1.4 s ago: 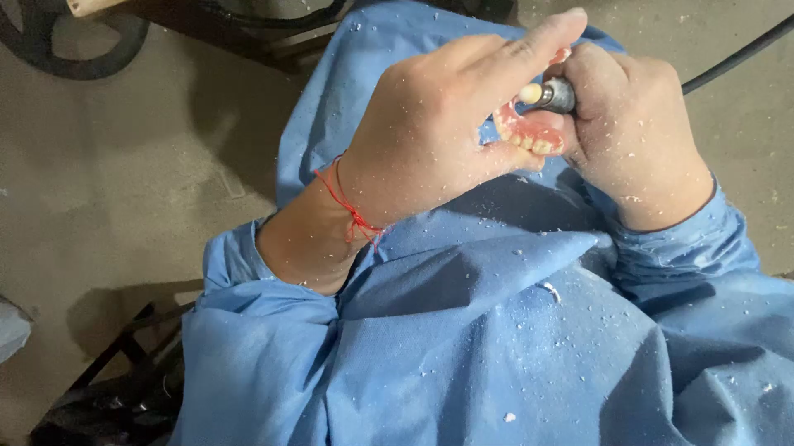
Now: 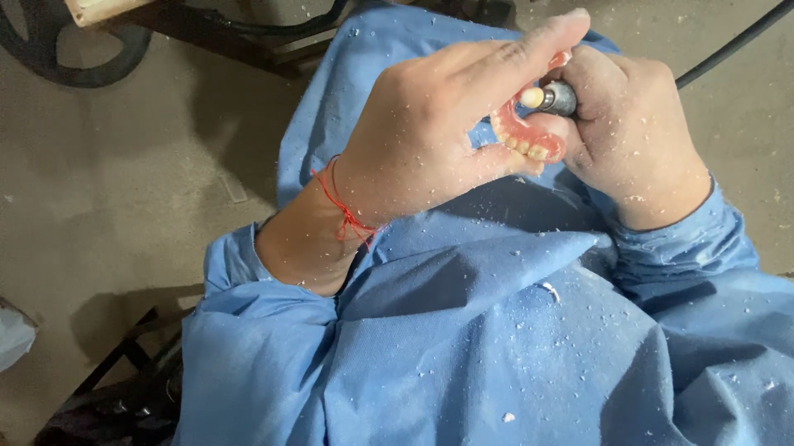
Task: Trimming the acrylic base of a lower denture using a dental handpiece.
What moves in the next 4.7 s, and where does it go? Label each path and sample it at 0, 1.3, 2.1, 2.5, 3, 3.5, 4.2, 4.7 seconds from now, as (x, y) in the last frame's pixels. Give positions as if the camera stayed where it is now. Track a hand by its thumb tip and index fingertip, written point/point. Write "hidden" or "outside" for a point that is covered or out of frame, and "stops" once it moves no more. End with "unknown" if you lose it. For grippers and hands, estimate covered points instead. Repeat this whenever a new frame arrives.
pink lower denture: (514, 126) (510, 161) (510, 166) (517, 170) (530, 166) stops
gray handpiece with cream bur: (561, 98) (559, 125) (556, 133) (568, 140) (578, 132) stops
left hand: (564, 130)/(573, 34) (541, 155)/(593, 84) (539, 162)/(590, 92) (560, 146)/(605, 105) (570, 131)/(612, 92) (575, 129)/(612, 92) (567, 113)/(635, 72) (592, 123)/(638, 75)
right hand: (524, 120)/(543, 83) (542, 169)/(557, 127) (543, 175)/(558, 142) (541, 183)/(505, 136) (550, 165)/(523, 150) (545, 173)/(513, 142) (572, 159)/(548, 154) (549, 172)/(523, 147)

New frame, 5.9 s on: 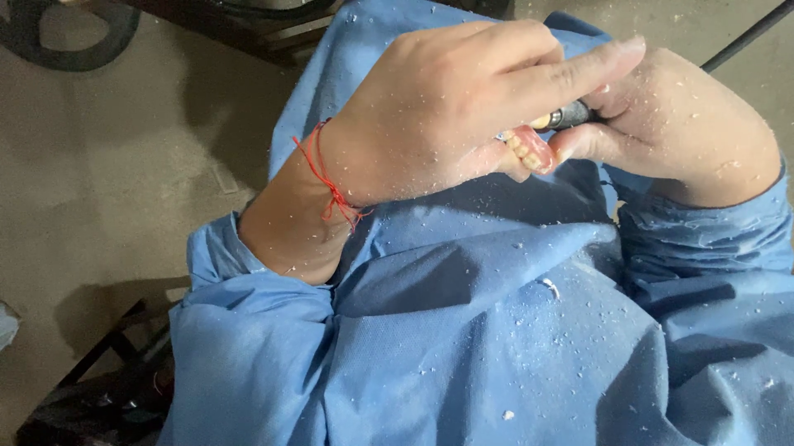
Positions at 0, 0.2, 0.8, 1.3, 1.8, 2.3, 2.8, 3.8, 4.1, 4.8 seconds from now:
pink lower denture: (527, 147) (530, 149) (525, 133) (524, 140) (525, 137) (537, 144) (529, 135) (524, 137) (520, 132) (515, 137)
gray handpiece with cream bur: (573, 114) (578, 118) (578, 96) (568, 110) (567, 109) (585, 115) (580, 112) (576, 111) (585, 123) (574, 113)
left hand: (559, 133)/(627, 55) (562, 139)/(622, 58) (559, 130)/(606, 38) (554, 130)/(609, 48) (561, 128)/(611, 48) (543, 111)/(631, 70) (536, 83)/(630, 48) (548, 107)/(621, 44) (517, 98)/(615, 42) (521, 118)/(603, 48)
right hand: (564, 158)/(546, 121) (561, 157)/(542, 136) (561, 138)/(546, 76) (560, 148)/(578, 114) (563, 145)/(562, 123) (554, 160)/(530, 139) (550, 147)/(516, 124) (554, 151)/(540, 114) (545, 155)/(563, 113) (545, 148)/(550, 83)

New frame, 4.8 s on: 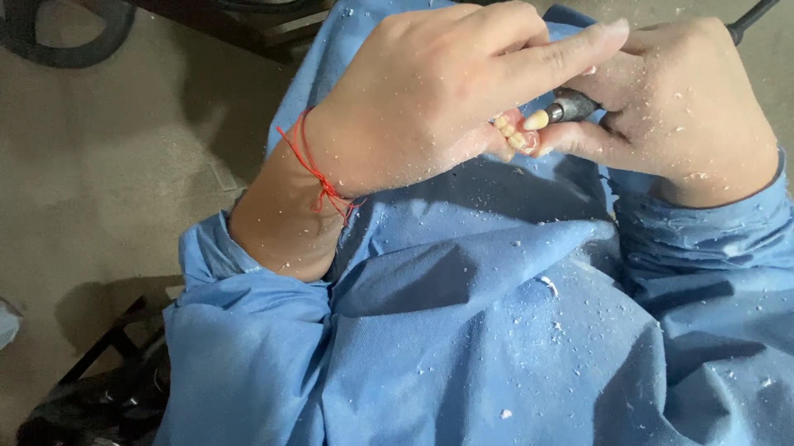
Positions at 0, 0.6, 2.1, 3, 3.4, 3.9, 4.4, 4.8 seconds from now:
pink lower denture: (514, 130) (512, 123) (533, 93) (515, 79) (512, 78) (511, 83) (525, 81) (542, 105)
gray handpiece with cream bur: (573, 105) (574, 109) (601, 102) (578, 86) (575, 86) (566, 84) (595, 91) (601, 92)
left hand: (519, 110)/(603, 37) (521, 107)/(598, 35) (581, 92)/outside (549, 64)/outside (544, 65)/outside (550, 54)/outside (565, 68)/outside (585, 108)/(605, 14)
right hand: (544, 142)/(549, 75) (537, 145)/(560, 90) (539, 141)/(594, 98) (517, 121)/(593, 90) (520, 121)/(600, 94) (509, 123)/(596, 91) (534, 129)/(588, 86) (547, 139)/(558, 69)

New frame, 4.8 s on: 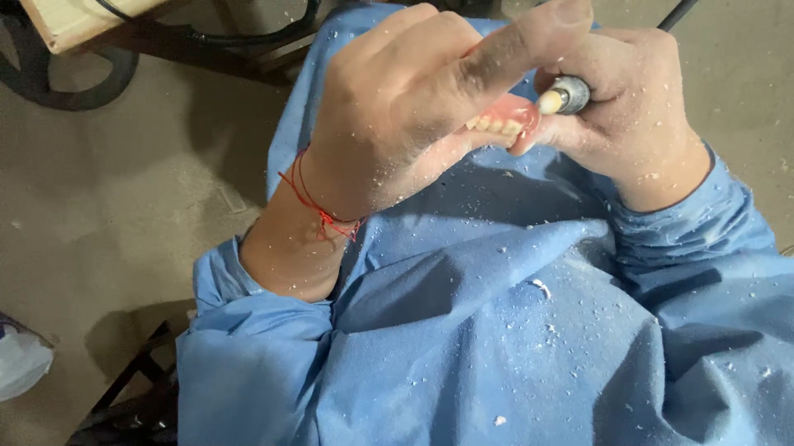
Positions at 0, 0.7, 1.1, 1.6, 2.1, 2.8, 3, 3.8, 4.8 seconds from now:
pink lower denture: (506, 116) (509, 138) (514, 141) (511, 136) (530, 170) (519, 154) (512, 152) (500, 147) (485, 121)
gray handpiece with cream bur: (571, 94) (568, 107) (571, 112) (572, 113) hidden hidden hidden (555, 112) (562, 101)
left hand: (553, 113)/(548, 29) (569, 131)/(562, 70) (552, 87)/(588, 79) (552, 91)/(571, 59) (570, 94)/(617, 117) (582, 103)/(590, 99) (574, 113)/(525, 111) (555, 133)/(556, 80) (539, 101)/(558, 22)
right hand: (521, 145)/(529, 74) (531, 166)/(489, 97) (525, 156)/(503, 88) (519, 162)/(496, 106) (535, 164)/(501, 124) (534, 152)/(516, 111) (536, 153)/(536, 120) (525, 172)/(501, 113) (514, 148)/(554, 107)

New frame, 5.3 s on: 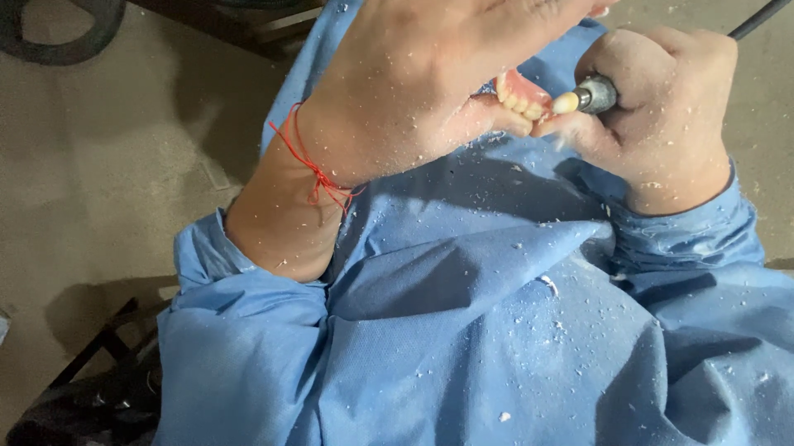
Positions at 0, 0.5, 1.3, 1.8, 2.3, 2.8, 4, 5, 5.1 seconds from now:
pink lower denture: (520, 94) (519, 101) (512, 105) (522, 98) (544, 81) (547, 95) (595, 82) (639, 34) (615, 39)
gray handpiece with cream bur: (597, 94) (584, 81) (586, 89) (606, 97) (640, 82) (635, 78) (673, 90) (711, 8) outside
left hand: (558, 104)/(596, 4) (517, 56)/outside (538, 80)/(595, 24) (561, 107)/(607, 1) (573, 120)/outside (582, 128)/(585, 1) (579, 71)/(583, 94) (584, 104)/(607, 69) (568, 115)/(587, 50)
right hand: (554, 131)/(600, 89) (532, 131)/(587, 67) (532, 138)/(599, 61) (543, 145)/(616, 79) (579, 130)/(621, 79) (584, 122)/(607, 90) (573, 109)/(606, 50) (629, 33)/outside (632, 21)/outside

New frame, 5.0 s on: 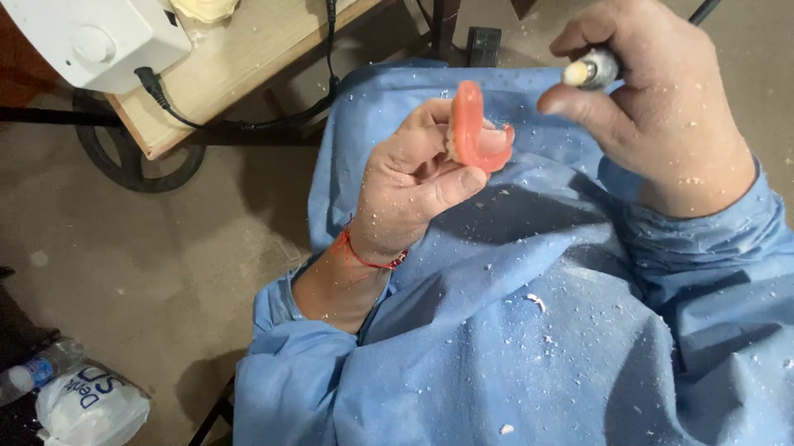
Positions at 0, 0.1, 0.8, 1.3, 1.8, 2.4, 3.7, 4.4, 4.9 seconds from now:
pink lower denture: (474, 136) (465, 140) (444, 146) (350, 116) (274, 11) hidden outside stops
gray handpiece with cream bur: (600, 67) (592, 60) (515, 45) hidden hidden hidden hidden hidden hidden
black micromotor handpiece with pink bur: hidden hidden hidden outside outside outside (494, 76) (512, 87) (519, 90)
left hand: (485, 172)/(493, 145) (475, 182)/(476, 135) (440, 177)/(432, 146) (348, 141)/(348, 114) (278, 29)/(261, 43) (262, 41)/(227, 14) unknown
right hand: (536, 101)/(566, 54) (533, 94)/(559, 49) (531, 49)/(520, 30) (531, 144)/(525, 130) (611, 137)/(605, 126) (574, 153)/(578, 132) (513, 18)/(486, 46) (527, 36)/(504, 56) (529, 39)/(511, 56)

